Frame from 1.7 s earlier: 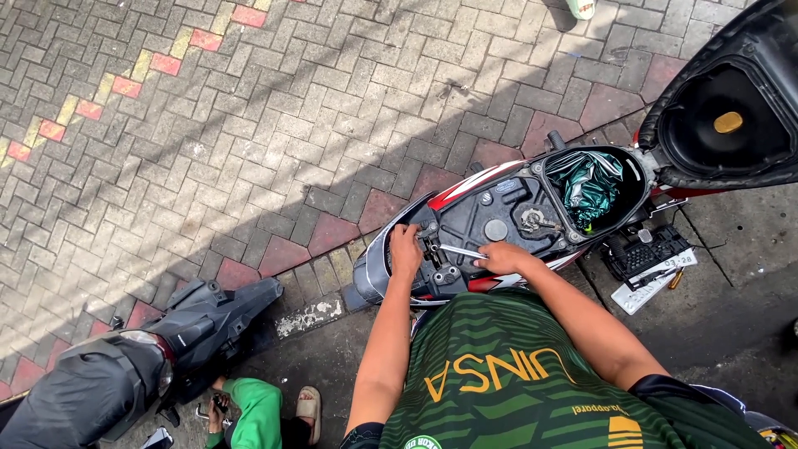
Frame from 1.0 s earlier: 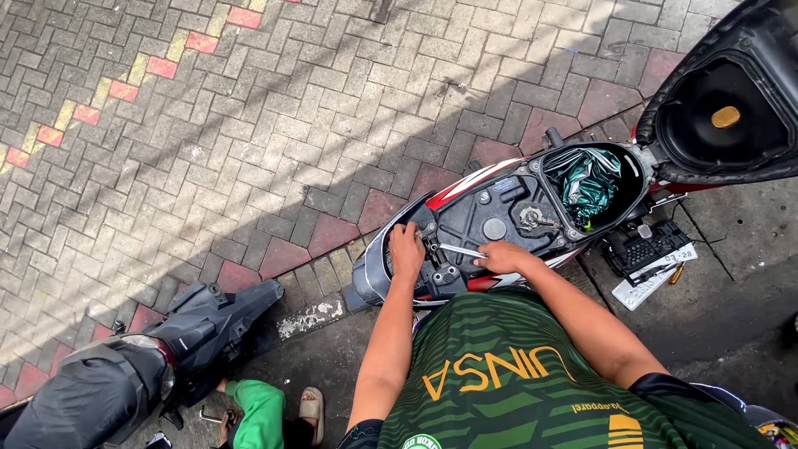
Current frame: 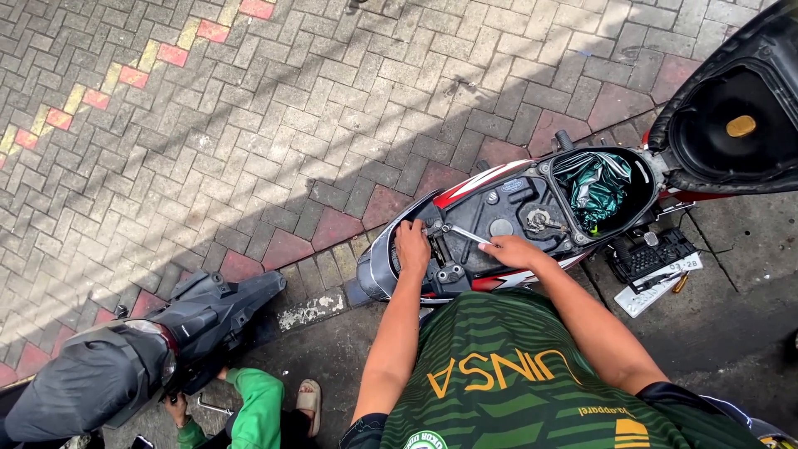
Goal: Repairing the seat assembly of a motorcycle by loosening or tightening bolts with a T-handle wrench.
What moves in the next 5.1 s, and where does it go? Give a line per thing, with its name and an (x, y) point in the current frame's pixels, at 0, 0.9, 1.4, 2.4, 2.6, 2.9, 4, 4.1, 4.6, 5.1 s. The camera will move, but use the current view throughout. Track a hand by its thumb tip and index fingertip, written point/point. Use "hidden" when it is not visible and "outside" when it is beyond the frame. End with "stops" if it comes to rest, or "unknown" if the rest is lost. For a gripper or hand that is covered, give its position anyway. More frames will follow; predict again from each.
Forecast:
silver offset ring wrench: (471, 236) (431, 200) (425, 207) (422, 221) (423, 220) (424, 219) (460, 231) (462, 235) (459, 235) (481, 205)
right hand: (480, 245)/(491, 258) (441, 224)/(448, 222) (439, 225)/(448, 222) (442, 226)/(448, 221) (442, 225)/(447, 220) (443, 226)/(450, 222) (476, 246)/(475, 242) (480, 252)/(476, 247) (478, 252)/(480, 252) (447, 223)/(455, 211)

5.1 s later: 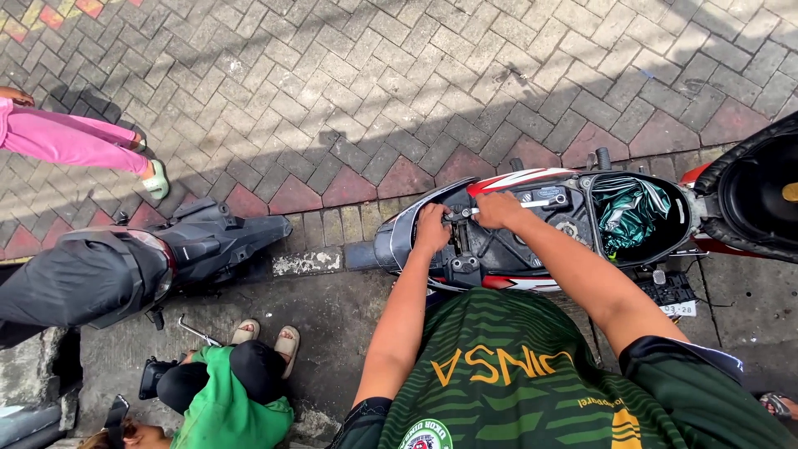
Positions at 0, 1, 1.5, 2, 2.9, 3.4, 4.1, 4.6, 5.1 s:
silver offset ring wrench: (511, 206) (499, 222) (503, 230) (501, 226) (499, 232) (503, 229) (503, 224) (499, 225) (491, 230)
right hand: (473, 216)/(483, 205) (466, 222)/(475, 211) stops

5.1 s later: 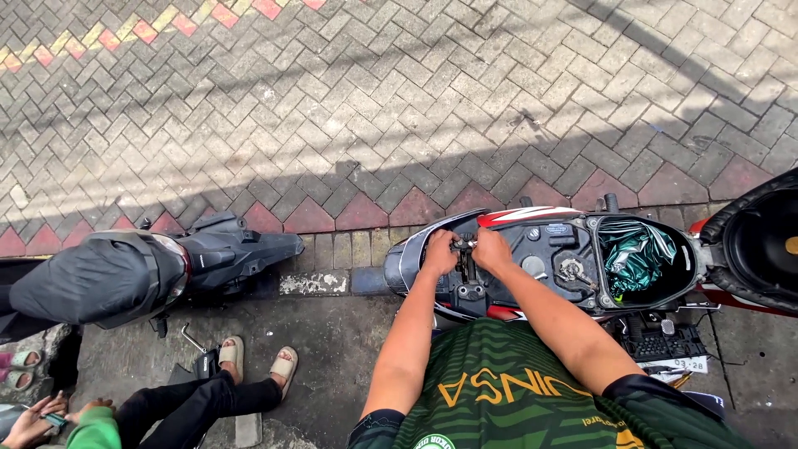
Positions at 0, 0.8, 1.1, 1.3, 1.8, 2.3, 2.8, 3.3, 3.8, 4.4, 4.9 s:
silver offset ring wrench: (499, 259) (505, 259) (507, 257) (509, 261) (501, 265) (508, 261) (507, 283) (499, 286) (489, 266) (495, 195) (507, 255)
right hand: (480, 244)/(479, 242) (480, 245)/(482, 244) (480, 247)/(481, 243) (479, 246)/(483, 245) (478, 245)/(481, 243) (481, 248)/(481, 243) (485, 260)/(490, 259) (476, 245)/(481, 244) (469, 241)/(474, 238) (472, 244)/(470, 238) (477, 244)/(482, 237)

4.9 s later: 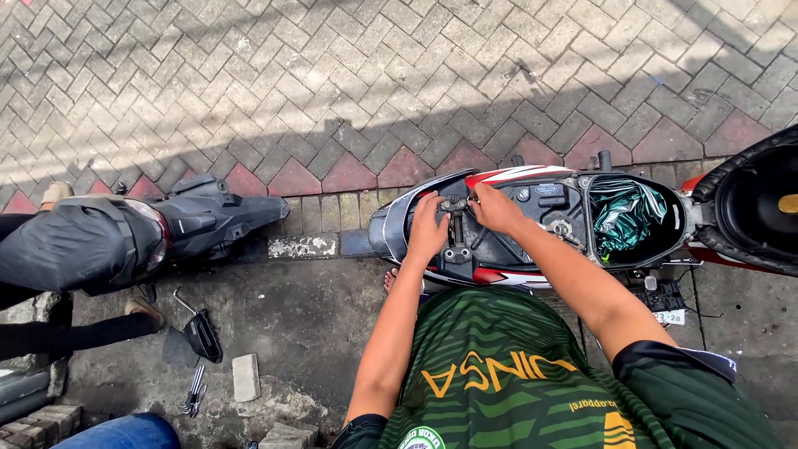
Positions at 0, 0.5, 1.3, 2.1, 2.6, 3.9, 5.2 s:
silver offset ring wrench: (501, 217) (485, 245) (497, 207) (494, 228) (492, 235) (481, 247) (496, 225)
left hand: (446, 215)/(445, 198) (406, 234)/(383, 221) (413, 236)/(385, 223) (414, 238)/(385, 221) (411, 241)/(383, 222) stops
right hand: (470, 206)/(476, 199) (460, 204)/(469, 201) (467, 199)/(465, 190) (462, 211)/(467, 205) (464, 208)/(474, 204) (482, 257)/(481, 250) (507, 234)/(481, 214)

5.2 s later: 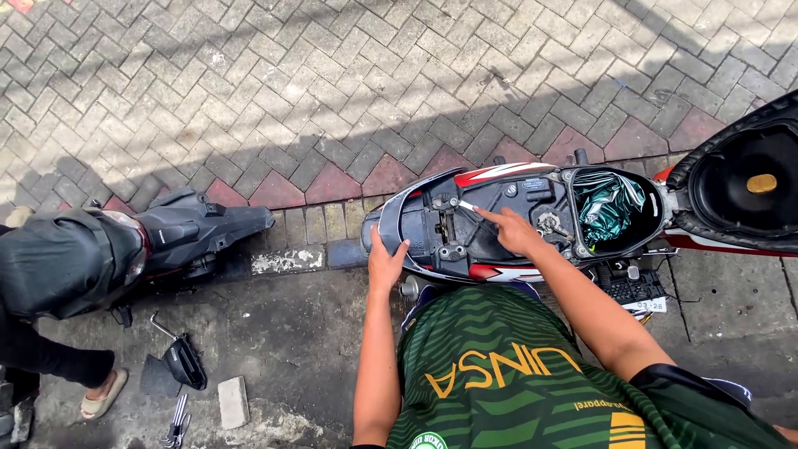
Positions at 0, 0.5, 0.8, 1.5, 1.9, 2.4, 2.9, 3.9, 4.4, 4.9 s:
silver offset ring wrench: (491, 217) (509, 193) (497, 165) (506, 199) (484, 241) (492, 214) (493, 160) (497, 209) (490, 216) (489, 214)
right hand: (503, 226)/(476, 208) (454, 203)/(464, 198) (455, 203)/(460, 195) (456, 193)/(465, 193) (459, 198)/(461, 208) (456, 196)/(464, 200) (457, 198)/(461, 191) (456, 205)/(462, 201) stops

